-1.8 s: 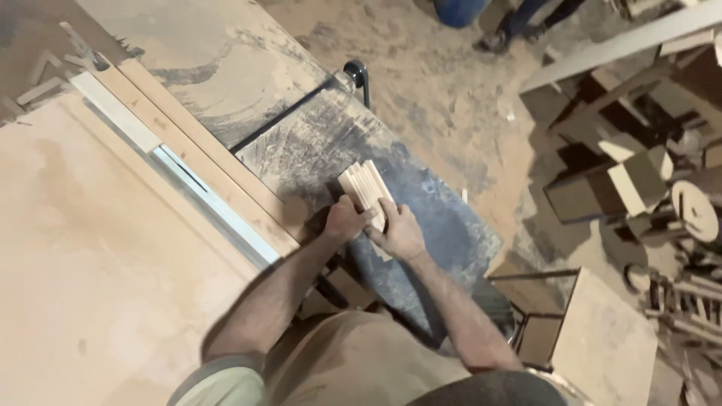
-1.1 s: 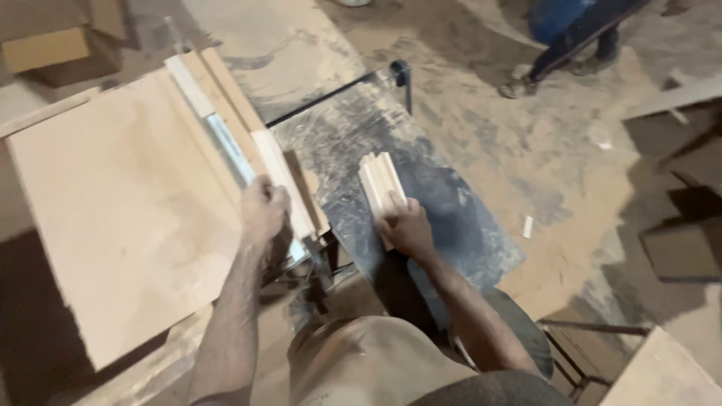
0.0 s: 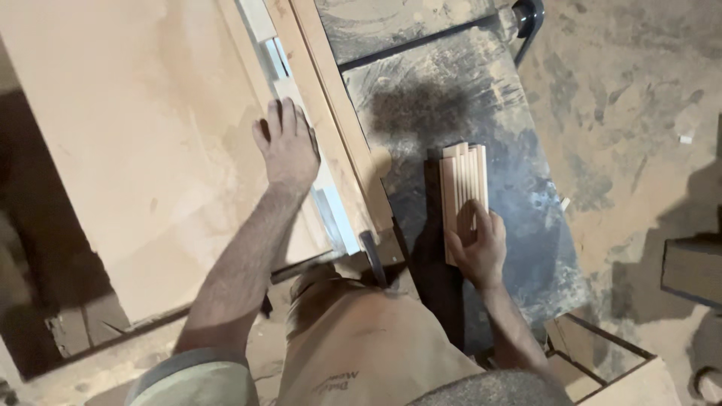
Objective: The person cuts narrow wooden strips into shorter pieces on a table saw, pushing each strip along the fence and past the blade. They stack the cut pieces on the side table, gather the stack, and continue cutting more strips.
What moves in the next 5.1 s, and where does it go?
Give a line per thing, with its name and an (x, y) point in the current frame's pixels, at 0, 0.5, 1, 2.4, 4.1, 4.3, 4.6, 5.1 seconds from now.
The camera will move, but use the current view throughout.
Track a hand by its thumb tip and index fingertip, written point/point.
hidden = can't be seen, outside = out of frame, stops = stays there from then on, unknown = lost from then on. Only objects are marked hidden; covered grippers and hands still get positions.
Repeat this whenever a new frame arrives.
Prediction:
small stack of wooden strips: (465, 200) (471, 201) (441, 182) (460, 209) (494, 217) (473, 201) (476, 188) (461, 201)
pale wooden strip: (299, 130) (261, 14) outside outside hidden hidden hidden hidden
pale wooden strip: hidden hidden hidden (315, 161) outside stops
pale wooden strip: hidden hidden hidden hidden hidden hidden (414, 194) (321, 180)
left hand: (308, 132)/(292, 107) outside (424, 178)/(415, 134) (313, 152)/(310, 139) (315, 36)/(300, 27) (438, 215)/(435, 171) (402, 199)/(412, 185) (296, 170)/(311, 165)
right hand: (449, 233)/(475, 201) (454, 233)/(484, 203) (428, 210)/(476, 186) (456, 254)/(485, 223) (489, 252)/(495, 237) (472, 241)/(472, 221) (469, 237)/(484, 212) (459, 240)/(478, 225)

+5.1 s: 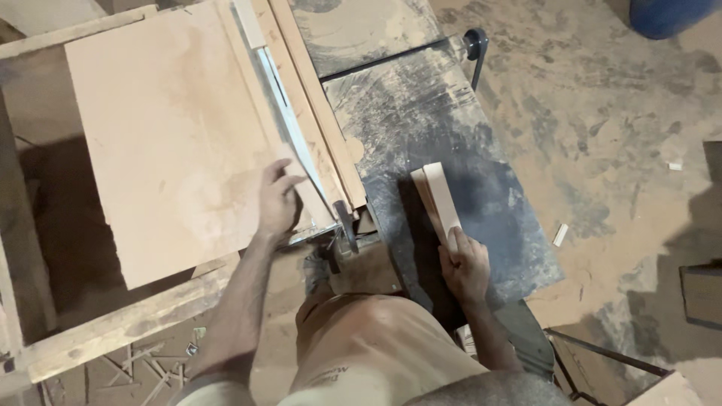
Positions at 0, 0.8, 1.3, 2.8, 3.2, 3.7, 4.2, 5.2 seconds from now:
small stack of wooden strips: (439, 210) (448, 234) (454, 250) (430, 223) (427, 231) (434, 246) (452, 228) (438, 211)
pale wooden strip: (305, 186) (301, 163) (274, 88) (252, 19) (252, 19) (252, 19) hidden hidden
pale wooden strip: hidden hidden hidden (311, 176) (310, 175) (282, 116) (265, 33) (254, 16)
left hand: (287, 186)/(300, 181) (310, 178)/(297, 158) (278, 95)/(267, 76) (304, 172)/(299, 157) (314, 175)/(301, 154) (288, 121)/(276, 101) (265, 17)/(255, 4) (299, 202)/(298, 182)
right hand: (441, 249)/(455, 230) (454, 269)/(457, 262) (450, 284)/(468, 267) (429, 274)/(444, 248) (432, 270)/(441, 251) (437, 281)/(447, 260) (449, 268)/(467, 249) (440, 249)/(449, 231)

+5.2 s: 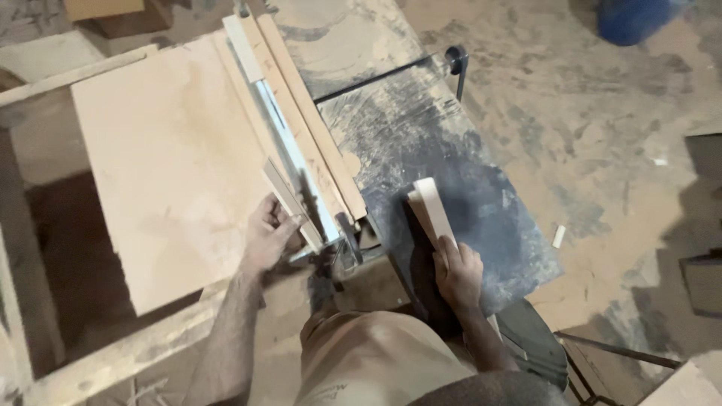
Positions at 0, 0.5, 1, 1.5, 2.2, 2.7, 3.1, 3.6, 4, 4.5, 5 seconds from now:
small stack of wooden strips: (432, 218) (426, 218) (433, 232) (446, 251) (421, 221) (450, 227) (438, 222) (440, 228) (447, 239) (459, 232) (405, 205)
pale wooden strip: (291, 205) (304, 204) (301, 183) (264, 109) (250, 55) (250, 55) (250, 55) (250, 55) (250, 55) hidden hidden
pale wooden strip: hidden hidden hidden hidden hidden (270, 219) (313, 212) (317, 206) (288, 156) (254, 72) (246, 55)
left hand: (298, 219)/(295, 200) (293, 204)/(297, 185) (311, 198)/(299, 178) (276, 125)/(266, 108) (388, 211)/(387, 189) (306, 212)/(285, 203) (305, 210)/(308, 198) (319, 207)/(312, 193) (294, 157)/(289, 146) (263, 67)/(260, 62) (383, 209)/(385, 191)
right hand: (437, 255)/(444, 237) (433, 255)/(441, 237) (441, 267)/(445, 249) (449, 285)/(460, 264) (423, 253)/(425, 236) (452, 262)/(459, 245) (435, 263)/(447, 241) (440, 271)/(451, 249) (448, 281)/(459, 259) (458, 271)/(471, 254) (413, 241)/(409, 232)

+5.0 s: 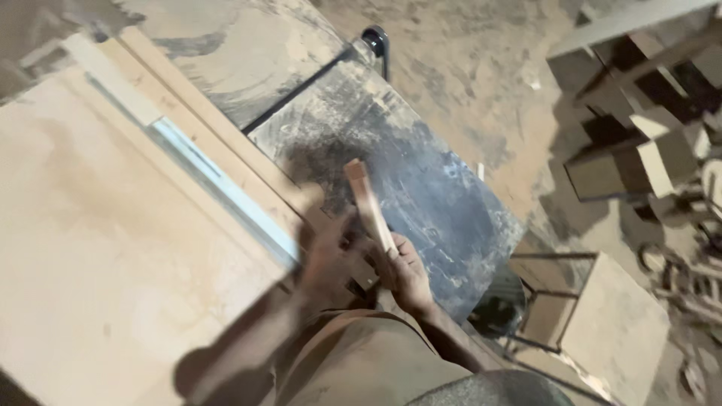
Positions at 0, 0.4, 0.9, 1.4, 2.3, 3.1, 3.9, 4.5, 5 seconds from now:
small stack of wooden strips: (371, 212) (388, 210) (391, 215) (392, 221) (411, 213) hidden hidden hidden hidden
pale wooden strip: hidden (289, 270) (279, 245) (263, 232) (115, 95) (155, 116) (155, 116) (155, 116) hidden
pale wooden strip: hidden hidden hidden hidden hidden (285, 258) (263, 236) (206, 188) (114, 104)
pale wooden strip: hidden hidden hidden hidden hidden (403, 211) (384, 222) (399, 234) (414, 223)
left hand: (358, 231)/(352, 209) (291, 258)/(255, 249) (263, 248)/(262, 234) (266, 233)/(246, 220) (137, 81)/(113, 54) (284, 269)/(282, 267) (257, 232)/(241, 223) (210, 191)/(191, 174) (121, 90)/(111, 77)
right hand: (392, 249)/(382, 238) (410, 249)/(411, 232) (409, 245)/(411, 231) (412, 255)/(413, 240) (425, 246)/(426, 235) (416, 243)/(416, 226) (404, 248)/(405, 236) (415, 263)/(420, 243) (424, 257)/(432, 241)

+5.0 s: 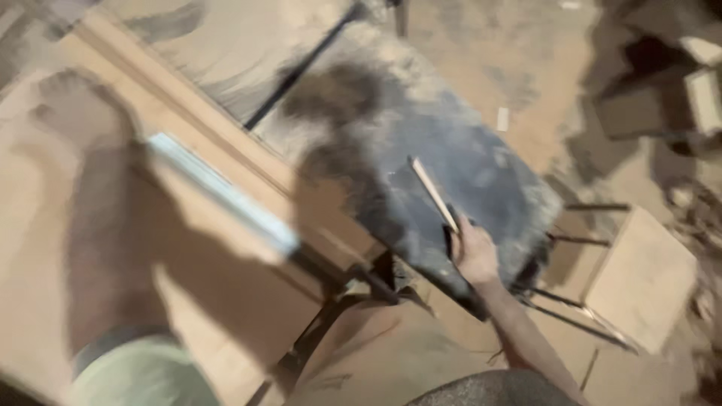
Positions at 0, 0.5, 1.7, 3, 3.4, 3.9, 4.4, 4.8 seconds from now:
pale wooden strip: (437, 197) (402, 199) (270, 218) hidden hidden hidden hidden hidden
large bundle of wooden strips: hidden hidden hidden (474, 256) (474, 256) (474, 256) (446, 264) (442, 271)
left hand: (100, 78)/(85, 62) (307, 220)/(310, 193) (273, 213)/(250, 201) unknown
right hand: (448, 233)/(457, 215) (419, 240)/(424, 219) (425, 259)/(424, 241) (399, 269)/(404, 251) (476, 316)/(478, 300) (510, 285)/(508, 280) (452, 261)/(452, 272) (445, 266)/(449, 274)

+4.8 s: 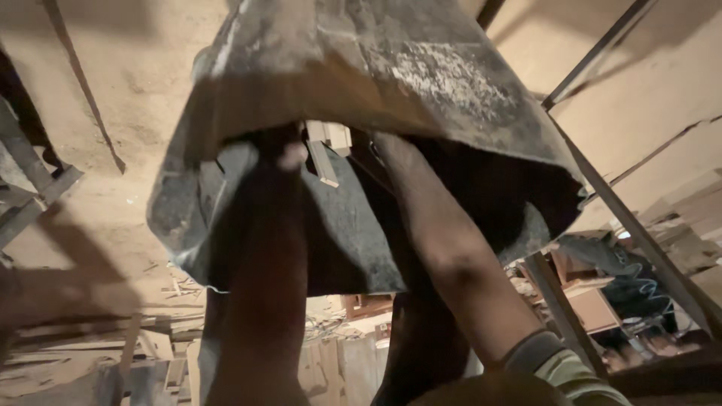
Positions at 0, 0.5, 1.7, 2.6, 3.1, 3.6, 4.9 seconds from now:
large bundle of wooden strips: (328, 140) hidden (421, 209) outside hidden outside hidden
left hand: (293, 73)/(286, 70) (251, 46)/(256, 37) (418, 191)/(427, 162) outside unknown
right hand: (341, 118)/(359, 125) (366, 118)/(385, 112) (425, 256)/(423, 176) outside unknown

